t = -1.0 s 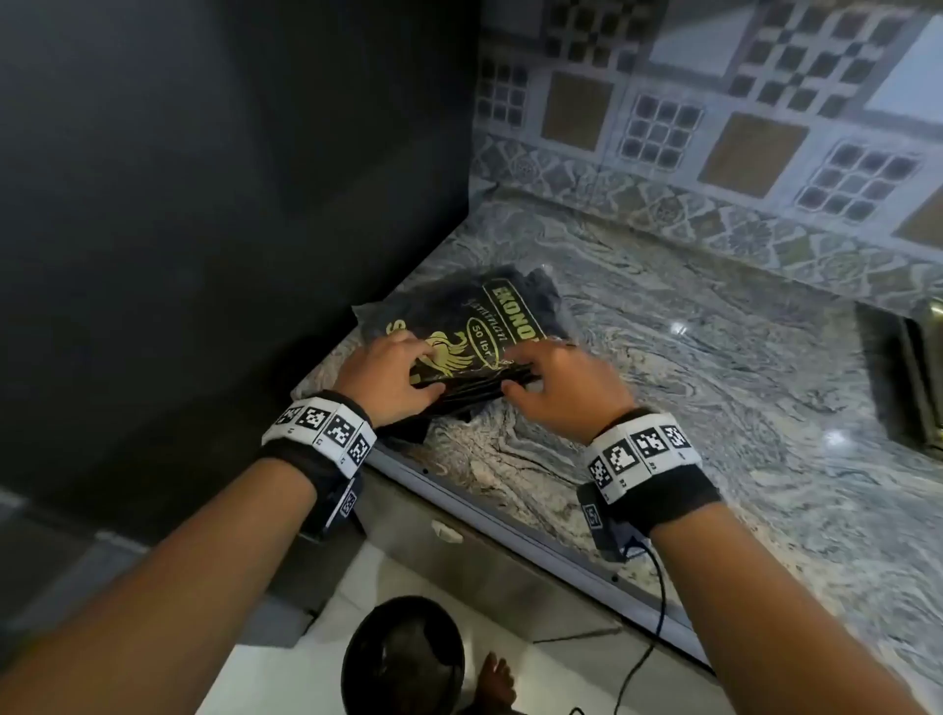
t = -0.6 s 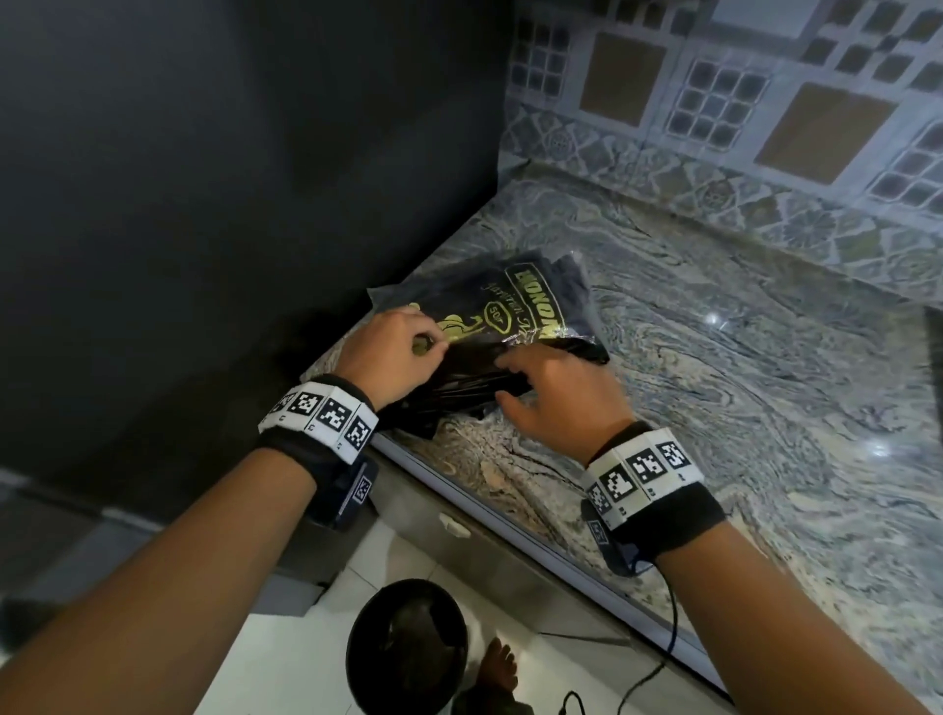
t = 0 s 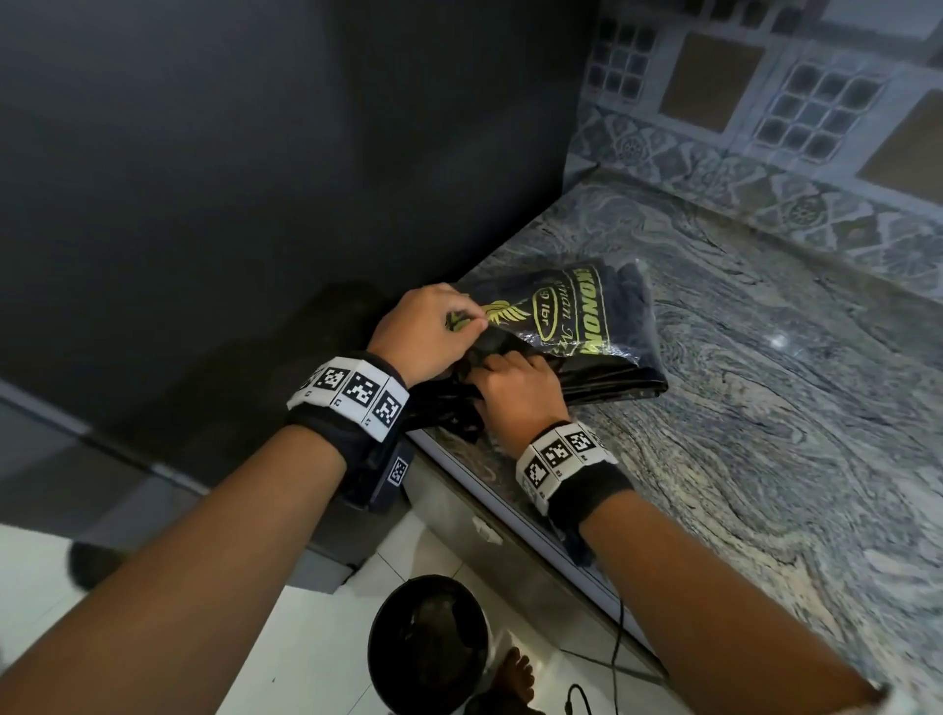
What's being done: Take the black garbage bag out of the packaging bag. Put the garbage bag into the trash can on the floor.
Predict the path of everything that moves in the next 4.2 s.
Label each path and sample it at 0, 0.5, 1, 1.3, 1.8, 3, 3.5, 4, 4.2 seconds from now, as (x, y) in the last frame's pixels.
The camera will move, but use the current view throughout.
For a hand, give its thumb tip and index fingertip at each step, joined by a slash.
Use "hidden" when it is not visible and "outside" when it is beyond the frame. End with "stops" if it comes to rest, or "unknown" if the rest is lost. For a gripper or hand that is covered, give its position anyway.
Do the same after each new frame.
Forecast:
black garbage bag: (454, 401) (436, 390) (409, 414) (340, 524) outside outside (378, 682) (394, 649) (401, 644)
left hand: (486, 320)/(487, 321) (368, 365)/(365, 382) (349, 403)/(362, 398) (249, 499)/(257, 489) outside outside outside (352, 709)/(357, 698) (364, 700)/(367, 691)
right hand: (479, 398)/(474, 382) (468, 384)/(467, 374) (426, 414)/(413, 380) (340, 504)/(310, 440) (291, 650)/(308, 615) (416, 612)/(432, 635) (429, 610)/(431, 612) (438, 609)/(450, 626) (429, 595)/(470, 621)

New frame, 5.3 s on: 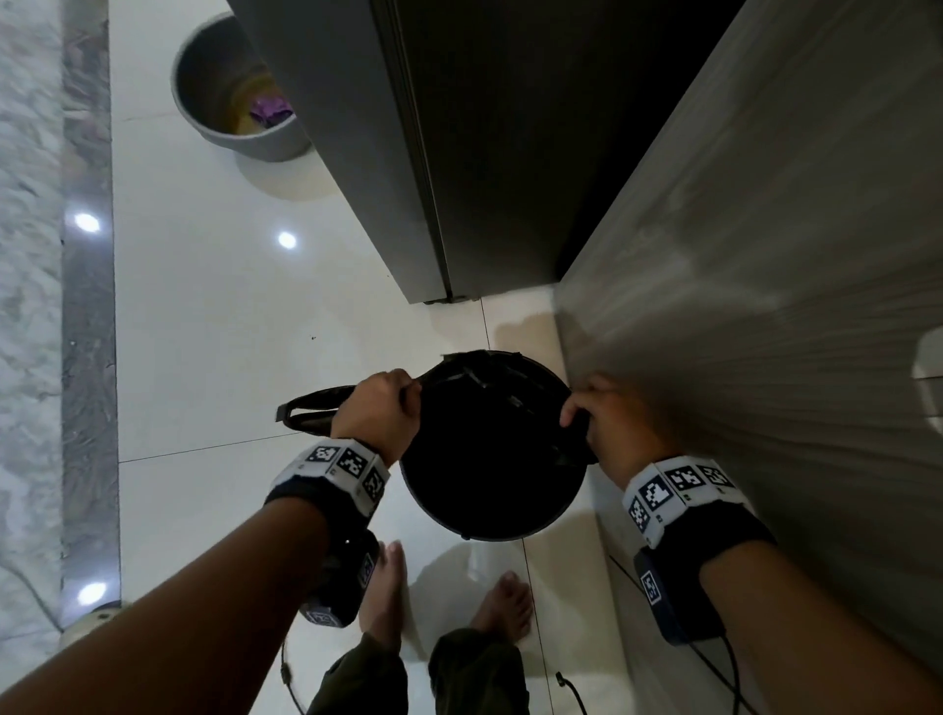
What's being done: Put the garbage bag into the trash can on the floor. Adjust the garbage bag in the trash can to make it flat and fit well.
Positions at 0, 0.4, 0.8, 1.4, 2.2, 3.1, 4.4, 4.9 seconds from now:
black garbage bag: (486, 420) (473, 418) (466, 409) (471, 396) (485, 430) (489, 438) (490, 451) (488, 455)
left hand: (416, 386)/(409, 401) (392, 411)/(381, 387) (388, 435)/(374, 371) (423, 398)/(398, 351) (416, 460)/(394, 418) (414, 496)/(415, 486) (410, 543)/(419, 549) (424, 520)/(423, 503)
right hand: (597, 433)/(564, 428) (527, 418)/(561, 392) (544, 438)/(558, 368) (535, 366)/(564, 357) (573, 462)/(584, 436) (567, 518)/(563, 491) (536, 547)/(539, 542) (568, 504)/(564, 492)

